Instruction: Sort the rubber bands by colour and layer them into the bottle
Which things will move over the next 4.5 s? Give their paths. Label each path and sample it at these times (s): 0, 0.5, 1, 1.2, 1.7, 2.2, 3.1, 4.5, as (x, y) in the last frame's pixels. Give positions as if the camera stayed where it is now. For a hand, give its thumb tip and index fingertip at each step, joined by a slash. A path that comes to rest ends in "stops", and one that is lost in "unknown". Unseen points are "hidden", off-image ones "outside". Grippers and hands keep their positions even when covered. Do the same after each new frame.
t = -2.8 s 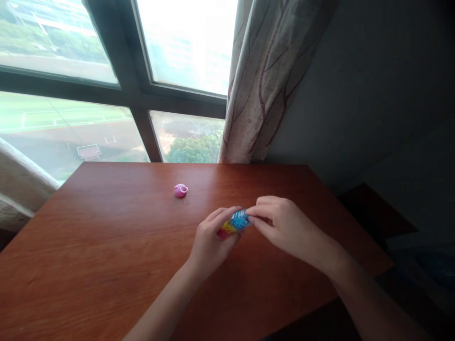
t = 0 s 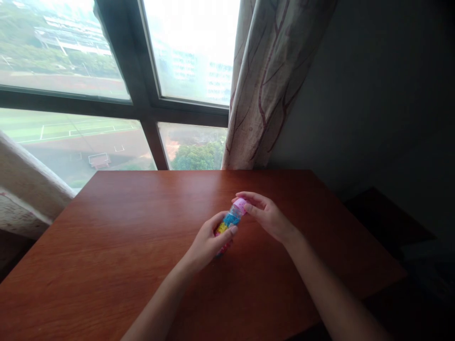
clear plastic bottle of coloured rubber bands: (227, 225) (231, 229) (230, 229) (229, 226) (228, 227) (234, 229) (232, 224) (256, 216)
pink bottle cap with loop: (240, 205) (244, 217) (242, 219) (240, 216) (238, 215) (246, 215) (225, 202) (250, 198)
bunch of blue rubber bands: (232, 220) (236, 225) (235, 225) (233, 223) (232, 223) (238, 225) (230, 213) (253, 206)
left hand: (238, 228)/(237, 222) (237, 236)/(239, 216) (235, 237)/(238, 218) (235, 235)/(238, 219) (236, 235)/(238, 221) (240, 236)/(242, 222) (233, 219)/(234, 212) (202, 229)/(204, 224)
right hand: (246, 205)/(238, 195) (236, 206)/(243, 219) (239, 209)/(244, 219) (241, 225)/(233, 212) (242, 221)/(238, 212) (238, 211)/(246, 220) (231, 235)/(236, 217) (256, 228)/(264, 211)

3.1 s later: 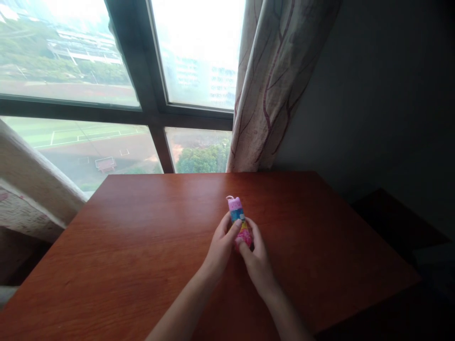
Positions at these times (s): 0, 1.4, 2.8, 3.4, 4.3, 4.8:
clear plastic bottle of coloured rubber bands: (240, 225) (263, 217) (260, 216) (268, 215) (264, 218) (264, 217)
pink bottle cap with loop: (235, 204) (257, 200) (254, 200) (261, 198) (257, 200) (257, 201)
bunch of blue rubber bands: (237, 215) (259, 208) (257, 207) (264, 206) (261, 208) (260, 208)
left hand: (241, 220)/(241, 214) (211, 231)/(212, 225) stops
right hand: (239, 237)/(243, 219) (263, 229)/(271, 213) (264, 228)/(269, 214) (270, 231)/(273, 215) (266, 231)/(271, 217) (265, 232)/(272, 216)

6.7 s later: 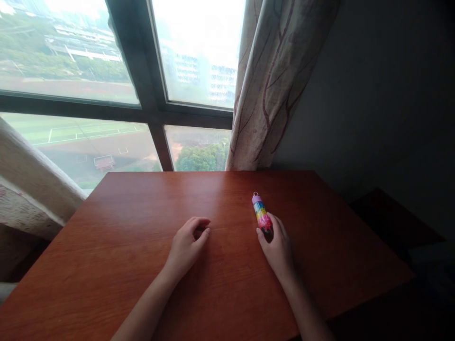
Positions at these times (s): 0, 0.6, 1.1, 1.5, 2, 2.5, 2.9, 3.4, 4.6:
left hand: (209, 229)/(211, 225) (209, 229)/(211, 224) (209, 229)/(211, 224) (215, 243)/(224, 229) (214, 245)/(223, 235) (213, 246)/(223, 235) (214, 246)/(224, 237) (214, 246)/(223, 231) (211, 234)/(196, 204)
right hand: (262, 228)/(266, 214) (260, 229)/(268, 212) (263, 229)/(268, 213) (208, 235)/(210, 251) (210, 236)/(213, 252) (209, 237)/(213, 254) (209, 237)/(213, 254) (211, 237)/(214, 253) (218, 237)/(230, 208)

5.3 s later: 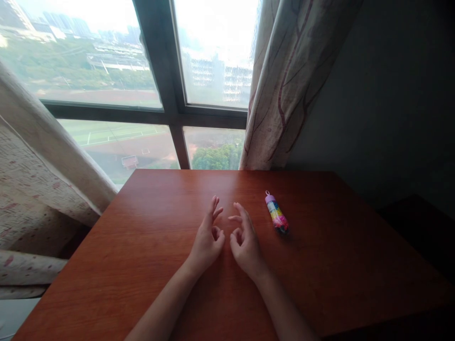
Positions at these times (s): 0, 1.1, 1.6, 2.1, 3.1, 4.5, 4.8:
clear plastic bottle of coloured rubber bands: (277, 215) (277, 215) (277, 215) (277, 215) (230, 234) (221, 225) (219, 222)
pink bottle cap with loop: (269, 199) (269, 199) (269, 199) (269, 199) (257, 218) (251, 221) (254, 221)
bunch of blue rubber bands: (273, 207) (273, 207) (273, 207) (265, 212) (246, 226) (238, 222) (239, 222)
left hand: (222, 232)/(214, 199) (221, 222)/(214, 206) (218, 234)/(209, 238) (220, 229)/(215, 236) (228, 248)/(240, 221) (215, 214)/(218, 213) (224, 228)/(216, 204)
right hand: (235, 236)/(239, 205) (237, 227)/(240, 211) (233, 240)/(238, 246) (263, 219)/(261, 210) (249, 209)/(250, 220) (246, 222)/(246, 217) (245, 211)/(245, 223)

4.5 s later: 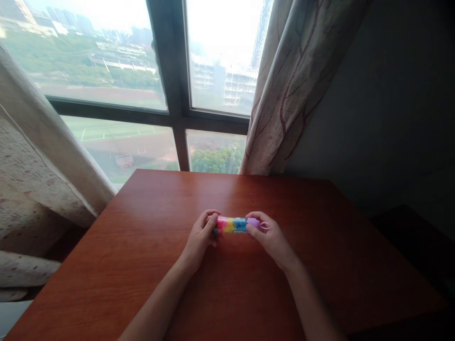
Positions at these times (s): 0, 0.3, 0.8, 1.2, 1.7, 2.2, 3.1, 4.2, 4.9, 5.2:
clear plastic bottle of coloured rubber bands: (230, 225) (229, 223) (225, 223) (223, 218) (184, 211) (132, 213) (120, 214) (111, 214) (117, 217) (115, 216)
pink bottle cap with loop: (253, 224) (255, 224) (251, 222) (249, 220) (220, 212) (173, 218) (167, 239) (170, 227) (171, 235) (171, 232)
bunch of blue rubber bands: (240, 224) (241, 225) (237, 222) (237, 219) (199, 211) (151, 219) (144, 215) (146, 218) (161, 227) (154, 225)
left hand: (218, 216)/(221, 215) (228, 230)/(219, 206) (218, 218)/(215, 207) (217, 219)/(210, 205) (178, 208)/(177, 209) (148, 211)/(136, 195) (122, 208)/(118, 207) (115, 208)/(108, 203) (139, 212)/(128, 198) (127, 209)/(116, 201)
right hand: (248, 225)/(247, 220) (247, 214)/(246, 226) (243, 219)/(242, 217) (243, 215)/(241, 216) (213, 217)/(211, 208) (168, 225)/(166, 215) (158, 231)/(154, 217) (158, 228)/(159, 218) (170, 235)/(168, 234) (164, 236)/(159, 232)

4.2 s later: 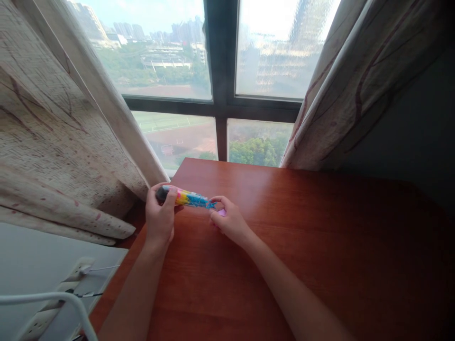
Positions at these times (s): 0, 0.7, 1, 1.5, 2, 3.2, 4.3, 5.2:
clear plastic bottle of coloured rubber bands: (183, 197) (189, 201) (187, 200) (183, 201) (179, 202) (188, 201) (191, 201) (187, 210)
pink bottle cap with loop: (221, 213) (220, 220) (221, 218) (223, 211) (223, 212) (223, 217) (221, 217) (222, 222)
bunch of blue rubber bands: (200, 202) (211, 212) (207, 209) (201, 205) (201, 207) (206, 215) (210, 217) (210, 217)
left hand: (176, 190)/(169, 185) (195, 195)/(186, 182) (186, 192)/(177, 184) (179, 192)/(174, 191) (174, 192)/(170, 191) (192, 195)/(178, 183) (192, 193)/(182, 181) (184, 199)/(172, 188)
right hand: (210, 213)/(209, 202) (218, 220)/(216, 219) (214, 220)/(209, 216) (207, 211)/(206, 206) (210, 212)/(207, 212) (217, 214)/(211, 203) (215, 219)/(212, 200) (217, 221)/(211, 208)

